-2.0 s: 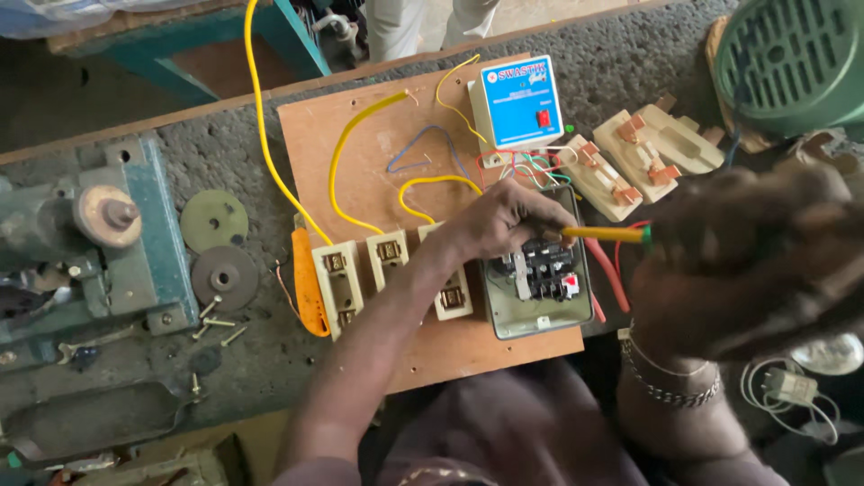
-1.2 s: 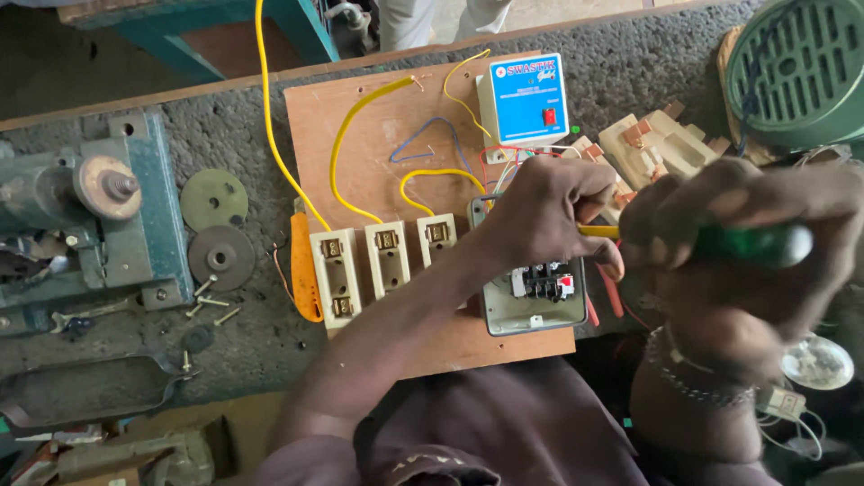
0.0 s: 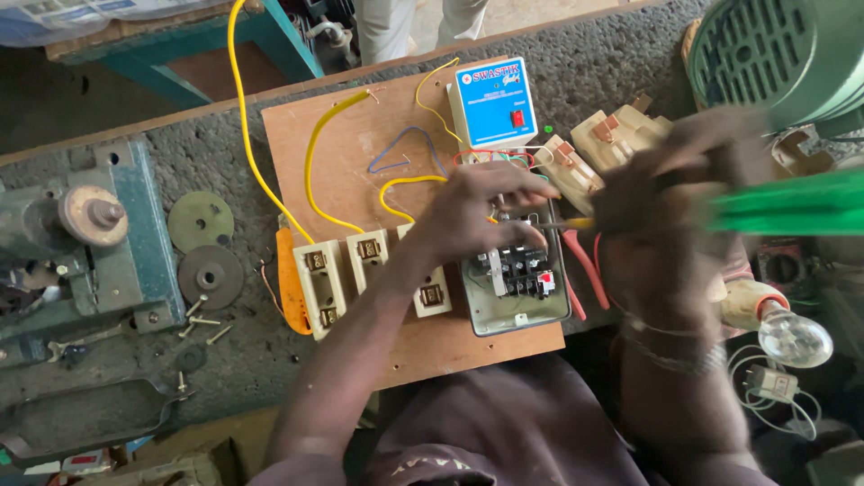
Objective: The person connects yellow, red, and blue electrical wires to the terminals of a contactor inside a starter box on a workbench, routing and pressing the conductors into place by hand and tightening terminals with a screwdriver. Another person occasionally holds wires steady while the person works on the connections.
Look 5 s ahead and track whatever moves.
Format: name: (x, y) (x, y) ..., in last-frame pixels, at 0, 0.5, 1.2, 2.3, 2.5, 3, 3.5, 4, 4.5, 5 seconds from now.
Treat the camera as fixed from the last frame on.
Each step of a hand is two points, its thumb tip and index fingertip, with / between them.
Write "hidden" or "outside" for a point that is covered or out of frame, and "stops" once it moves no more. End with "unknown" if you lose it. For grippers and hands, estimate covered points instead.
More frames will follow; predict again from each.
green-handled screwdriver: (709, 213) (547, 182) (567, 272) stops
thick yellow wire, medium length: (309, 165) (309, 165) (364, 151) (369, 159) (366, 167) (376, 155) (377, 160) stops
left hand: (542, 239)/(542, 190) (322, 170)/(318, 149) (379, 158)/(380, 159) (394, 153)/(390, 151) (428, 154)/(414, 162) (442, 164)/(430, 159) (448, 178)/(440, 173) stops
right hand: (655, 186)/(652, 163) (551, 205)/(563, 183) (470, 134)/(466, 167) (457, 182)/(465, 183) (467, 174)/(477, 175) (480, 183)/(474, 184) (493, 188)/(485, 186) (488, 190)/(487, 186) (484, 188)/(479, 184) (483, 188)/(478, 187)

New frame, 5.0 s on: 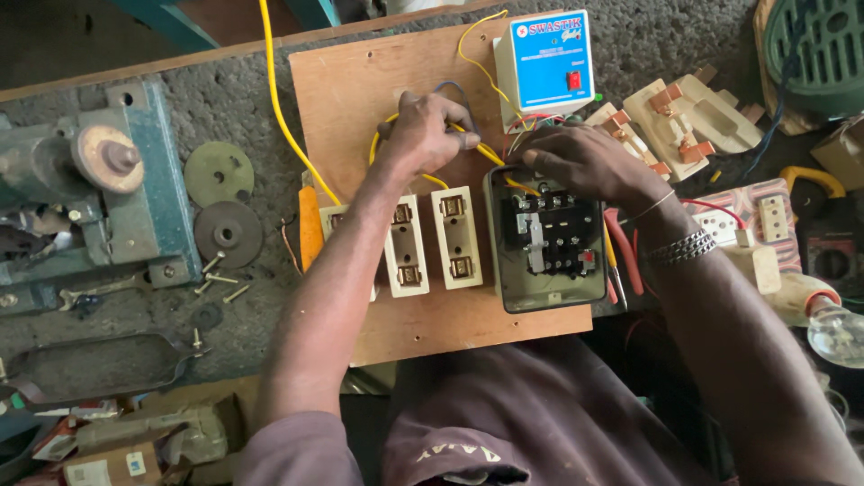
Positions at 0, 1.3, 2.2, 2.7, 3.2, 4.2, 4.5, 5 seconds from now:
thick yellow wire, medium length: (412, 120) (410, 120) (424, 135) (427, 136) (423, 136) (426, 141) (442, 147) (442, 138)
left hand: (481, 143)/(478, 134) (493, 151)/(487, 139) (472, 165)/(470, 170) (487, 163)/(483, 166) (487, 164)/(490, 165) (491, 166)/(513, 165) (487, 159)/(492, 162) (539, 182)/(537, 165)
right hand: (524, 157)/(515, 157) (570, 166)/(560, 149) (561, 205)/(556, 185) (545, 204)/(544, 190) (543, 203)/(547, 188) (546, 200)/(551, 193) (546, 196)/(550, 189) (554, 189)/(555, 180)

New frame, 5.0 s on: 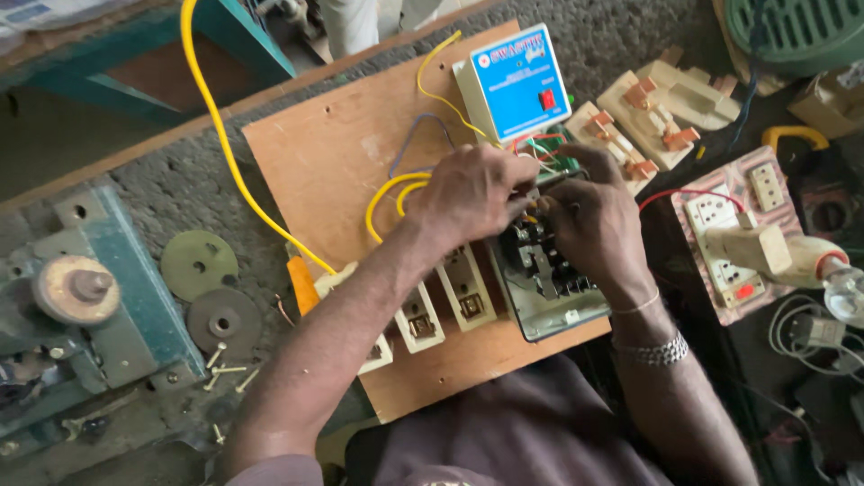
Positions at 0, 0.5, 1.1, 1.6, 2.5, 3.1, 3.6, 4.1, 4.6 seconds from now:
left hand: (530, 201)/(525, 184) (525, 197)/(537, 178) (543, 199)/(545, 194) (545, 204)/(557, 198) (549, 208)/(540, 203) (541, 208)/(544, 200) (537, 207)/(538, 205) (541, 217)/(538, 215) (539, 219)/(539, 213)
right hand: (547, 204)/(546, 195) (557, 196)/(553, 194) (570, 239)/(548, 200) (596, 240)/(572, 194) (544, 261)/(548, 218) (542, 265)/(551, 225) (589, 238)/(581, 204) (608, 235)/(600, 212) (592, 234)/(594, 212)

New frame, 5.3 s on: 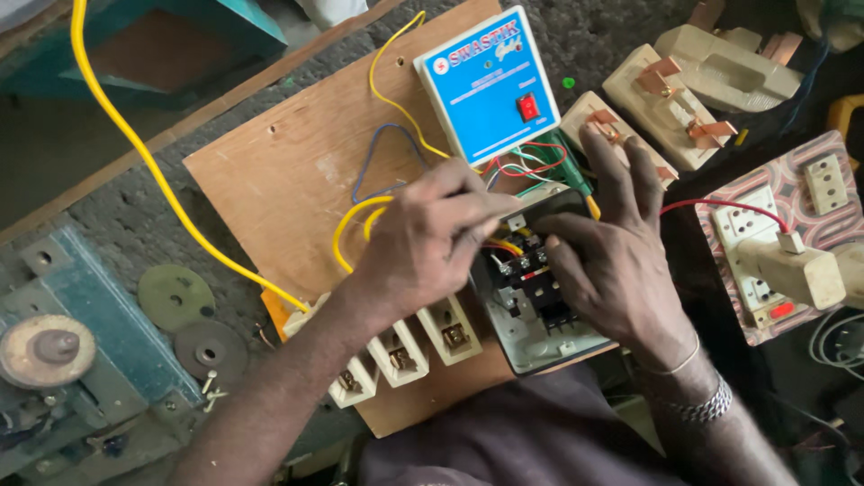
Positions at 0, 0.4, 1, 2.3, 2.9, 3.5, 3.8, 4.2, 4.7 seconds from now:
thick yellow wire, medium length: (390, 200) (435, 195) (407, 203) (396, 197) (394, 203) (402, 204) stops
left hand: (488, 227)/(511, 210) (426, 204)/(431, 196) (460, 201)/(469, 189) (534, 219)/(536, 217) (546, 216)/(560, 225) (539, 225)/(533, 227) (541, 233)/(532, 233) (528, 228)/(532, 231) (521, 221)/(524, 225)
right hand: (552, 247)/(542, 222) (534, 240)/(540, 216) (549, 230)/(554, 216) (556, 228)/(562, 219) (580, 259)/(559, 234) (559, 283)/(556, 243) (559, 284)/(557, 241) (556, 269)/(555, 233) (547, 245)/(539, 215)

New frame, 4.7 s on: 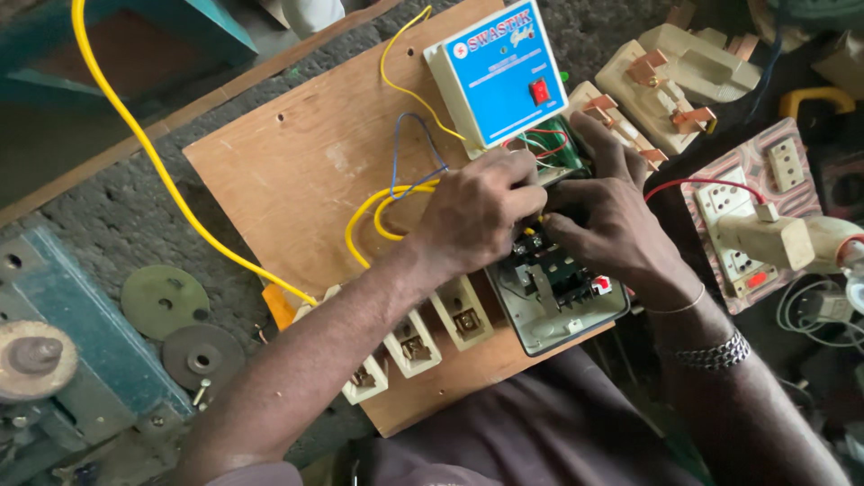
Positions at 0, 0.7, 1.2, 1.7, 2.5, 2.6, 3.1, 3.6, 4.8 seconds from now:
thick yellow wire, medium length: (408, 189) (402, 199) (385, 199) (386, 194) (416, 179) (406, 177) (425, 187) (403, 185) (403, 185)
thin yellow wire: (389, 84) (389, 84) (389, 84) (389, 84) (389, 84) (389, 84) (389, 84) (389, 84) (392, 223)
left hand: (528, 205)/(531, 208) (463, 193)/(467, 189) (482, 185)/(481, 178) (479, 181)/(480, 181) (422, 145)/(413, 139) (395, 143)/(384, 138) (415, 105)/(386, 96) (402, 108)/(367, 71) (491, 265)/(486, 261)
right hand: (549, 229)/(539, 202) (550, 222)/(552, 213) (555, 224)/(554, 210) (559, 211)/(553, 196) (549, 202)/(545, 189) (547, 201)/(543, 191) (551, 204)/(546, 201) (583, 207)/(559, 202) (592, 211)/(600, 175)

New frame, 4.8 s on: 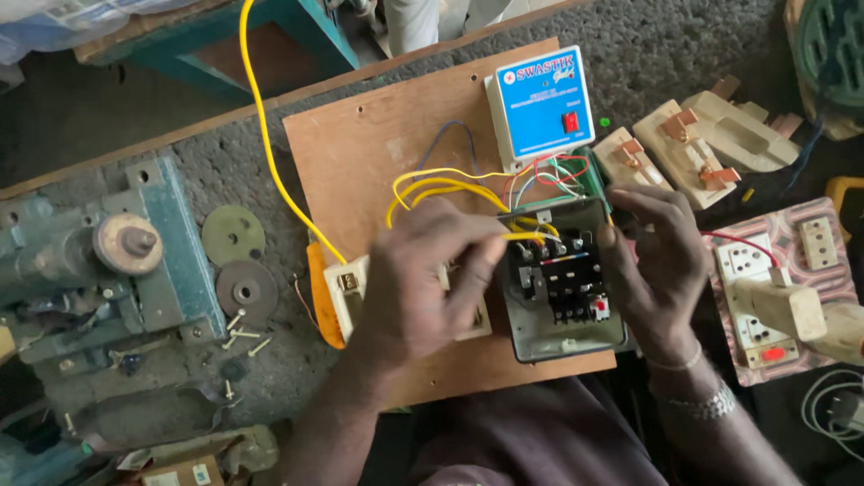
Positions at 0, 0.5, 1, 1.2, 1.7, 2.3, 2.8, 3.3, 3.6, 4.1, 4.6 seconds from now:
thick yellow wire, medium length: (436, 181) (436, 181) (436, 181) (436, 181) (436, 181) (436, 181) (436, 181) (436, 181) (440, 190) (411, 202) (423, 186)
thin yellow wire: (412, 175) (429, 226) (476, 267) (466, 270) (476, 259) (493, 279) (575, 260) (524, 279) (557, 2) (530, 99) (528, 91)
left hand: (487, 239)/(484, 236) (528, 292)/(524, 285) (562, 355)/(563, 344) (550, 343)/(549, 335) (565, 342)/(568, 338) (576, 355)/(571, 353) (525, 301)/(524, 295) (510, 275)/(507, 256) (488, 195)/(488, 186) (498, 207)/(485, 198) (496, 206)/(487, 198)
right hand: (596, 231)/(610, 200) (573, 280)/(588, 275) (606, 297)/(618, 305) (631, 322)/(602, 303) (633, 311)/(605, 297) (637, 328)/(614, 307) (566, 331)/(510, 290) (645, 248)/(618, 208) (552, 89)/(540, 75) (533, 165)/(522, 161) (533, 168)/(525, 162)

